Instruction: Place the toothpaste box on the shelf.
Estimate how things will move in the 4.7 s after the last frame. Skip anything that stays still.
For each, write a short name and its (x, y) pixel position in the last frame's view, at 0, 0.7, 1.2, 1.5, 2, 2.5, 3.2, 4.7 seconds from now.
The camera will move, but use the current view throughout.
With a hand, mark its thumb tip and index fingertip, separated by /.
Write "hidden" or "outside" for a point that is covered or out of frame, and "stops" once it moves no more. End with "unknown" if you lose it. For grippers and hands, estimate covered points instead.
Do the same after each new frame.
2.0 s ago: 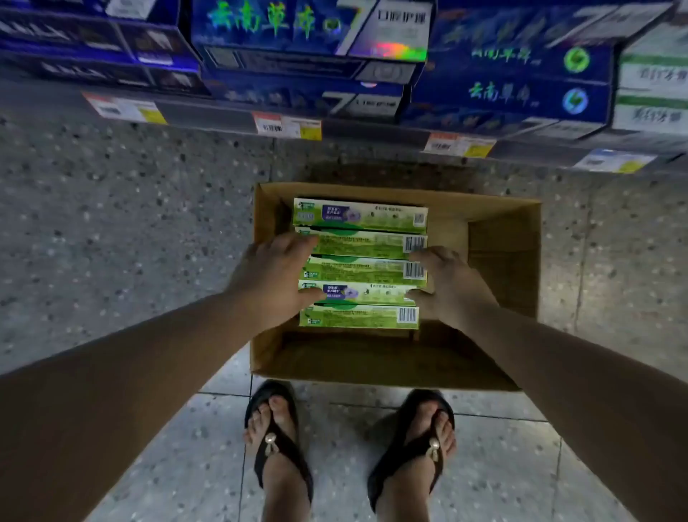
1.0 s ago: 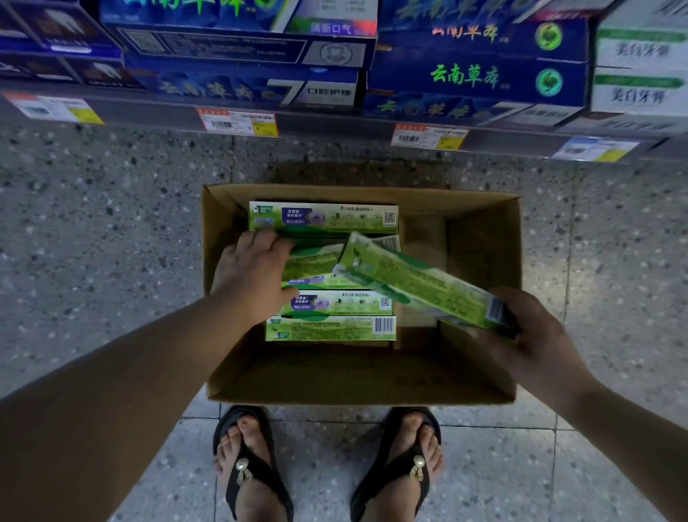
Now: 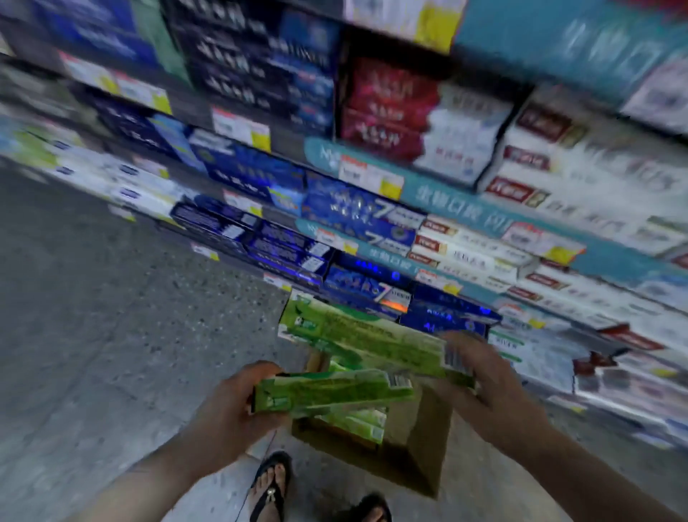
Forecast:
green Darlie toothpaste box: (376, 339) hidden hidden hidden hidden hidden outside outside
green Darlie toothpaste box: (333, 392) hidden hidden hidden hidden hidden outside outside

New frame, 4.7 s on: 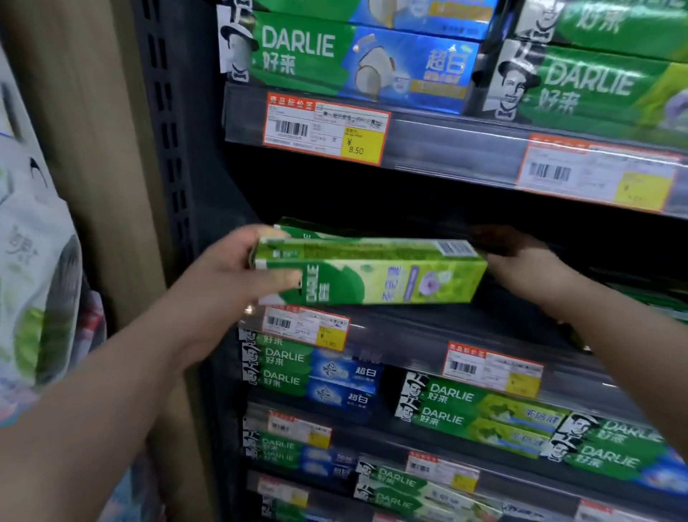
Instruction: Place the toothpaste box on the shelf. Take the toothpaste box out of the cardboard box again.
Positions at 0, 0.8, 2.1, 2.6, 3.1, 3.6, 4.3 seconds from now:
green Darlie toothpaste box: (371, 241) (350, 257) (345, 256) (346, 255) (346, 255) hidden hidden
green Darlie toothpaste box: (368, 270) (358, 223) (354, 222) (353, 222) (353, 222) hidden hidden
left hand: (305, 282)/(302, 245) (303, 203)/(281, 165) (304, 236)/(289, 217) (320, 227)/(292, 209) (639, 449)/(586, 372) unknown
right hand: (461, 250)/(462, 228) (429, 264)/(439, 234) (409, 275)/(401, 251) (434, 280)/(452, 236) outside unknown

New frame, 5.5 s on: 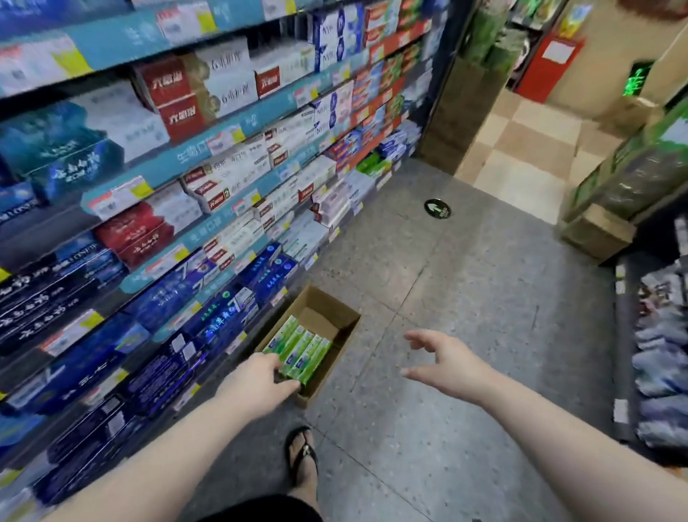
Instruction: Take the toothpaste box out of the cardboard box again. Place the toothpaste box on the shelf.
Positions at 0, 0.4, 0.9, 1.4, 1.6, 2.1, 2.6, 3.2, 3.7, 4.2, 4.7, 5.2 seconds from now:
green Darlie toothpaste box: (281, 335) (281, 335) (281, 335) (281, 335) (281, 335) (284, 336) (304, 317) (292, 311) (269, 283) (214, 273) outside hidden
green Darlie toothpaste box: hidden hidden hidden hidden hidden hidden (281, 346) (283, 339) (271, 317) (240, 324) outside hidden
left hand: (302, 378)/(284, 364) (302, 302)/(288, 299) (300, 322)/(288, 324) (293, 348)/(276, 347) (291, 353)/(273, 352) (283, 355)/(269, 353) (283, 357)/(266, 352) (282, 354)/(269, 350) (276, 331)/(261, 332) (255, 365)/(222, 350) unknown
right hand: (399, 371)/(403, 333) (376, 280)/(372, 265) (326, 282)/(317, 279) (301, 323)/(290, 317) (298, 330)/(287, 322) (300, 326)/(292, 319) (323, 313)/(316, 304) (311, 305)/(305, 296) (289, 271)/(278, 266) (245, 244)/(216, 241) outside unknown

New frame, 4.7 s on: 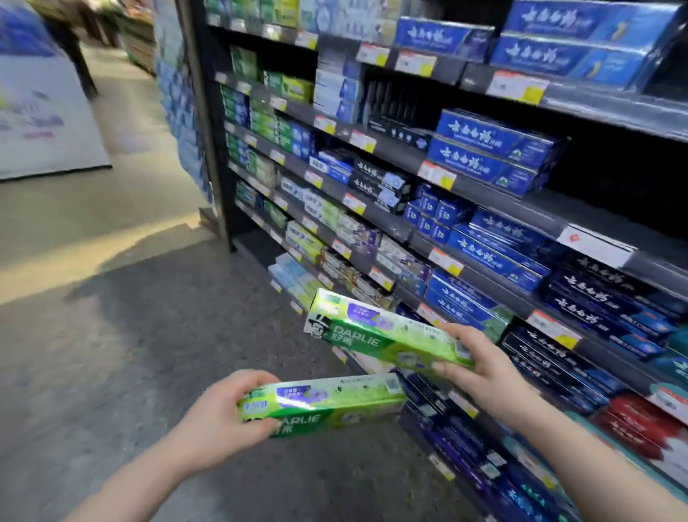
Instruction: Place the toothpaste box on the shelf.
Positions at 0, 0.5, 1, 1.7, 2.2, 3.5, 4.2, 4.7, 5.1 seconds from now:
green Darlie toothpaste box: (387, 335) (216, 215) (145, 143) (161, 83) (225, 61) (238, 74) stops
green Darlie toothpaste box: (323, 404) (150, 270) (99, 168) (116, 97) (174, 73) (228, 56) (243, 63) (236, 58) (242, 60)
left hand: (274, 430)/(290, 379) (111, 292)/(122, 273) (70, 184)/(75, 177) (99, 104)/(109, 98) (161, 79)/(169, 75) (222, 60)/(228, 53) (234, 59)/(236, 52) (230, 70)/(230, 60) (234, 73)/(240, 64)
right hand: (433, 363)/(431, 329) (240, 225)/(247, 202) (166, 141)/(166, 129) (169, 88)/(179, 80) (234, 67)/(242, 60) (256, 73)/(264, 71) (251, 74)/(263, 73) (249, 73)/(254, 72) (253, 76)/(257, 74)

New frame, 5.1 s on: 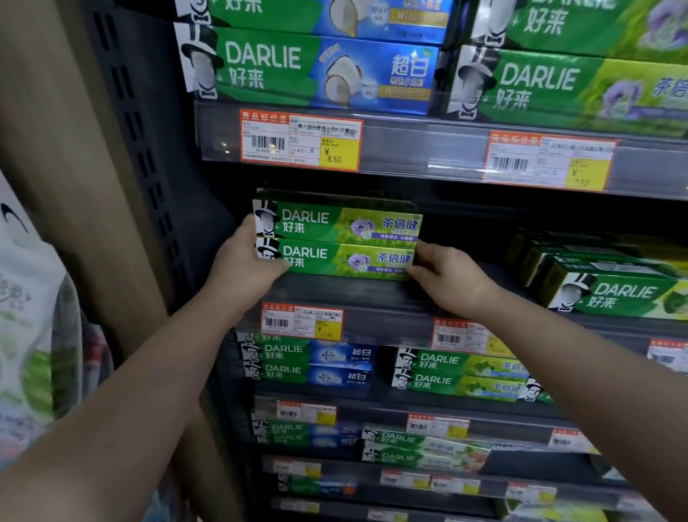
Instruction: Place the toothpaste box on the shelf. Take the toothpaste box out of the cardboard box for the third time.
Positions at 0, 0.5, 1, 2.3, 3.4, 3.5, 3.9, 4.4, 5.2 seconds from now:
left hand: (290, 267)/(272, 223) (307, 267)/(270, 222) (327, 285)/(314, 242) unknown
right hand: (406, 264)/(393, 248) (405, 268)/(395, 249) (442, 293)/(452, 253) unknown

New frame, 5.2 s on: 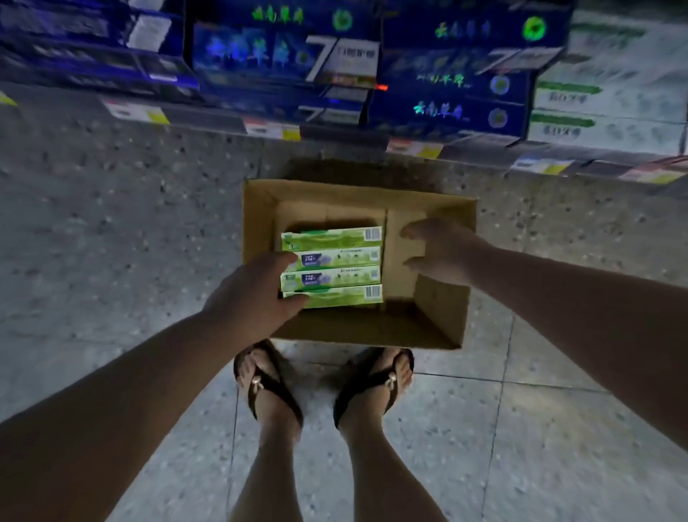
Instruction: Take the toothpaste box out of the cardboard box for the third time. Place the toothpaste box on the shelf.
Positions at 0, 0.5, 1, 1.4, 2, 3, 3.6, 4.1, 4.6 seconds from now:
green Darlie toothpaste box: (331, 238) (331, 238) (365, 228) (377, 235) (242, 122) hidden hidden hidden hidden
green Darlie toothpaste box: (331, 258) (331, 258) (334, 259) (336, 262) (247, 346) hidden hidden hidden hidden
left hand: (312, 297)/(301, 253) (298, 279)/(281, 231) (303, 274)/(291, 225) (300, 270)/(301, 243) (146, 428)/(116, 342) unknown
right hand: (404, 258)/(398, 226) (362, 254)/(359, 215) (396, 253)/(402, 225) (410, 263)/(415, 238) (427, 209)/(420, 100) unknown

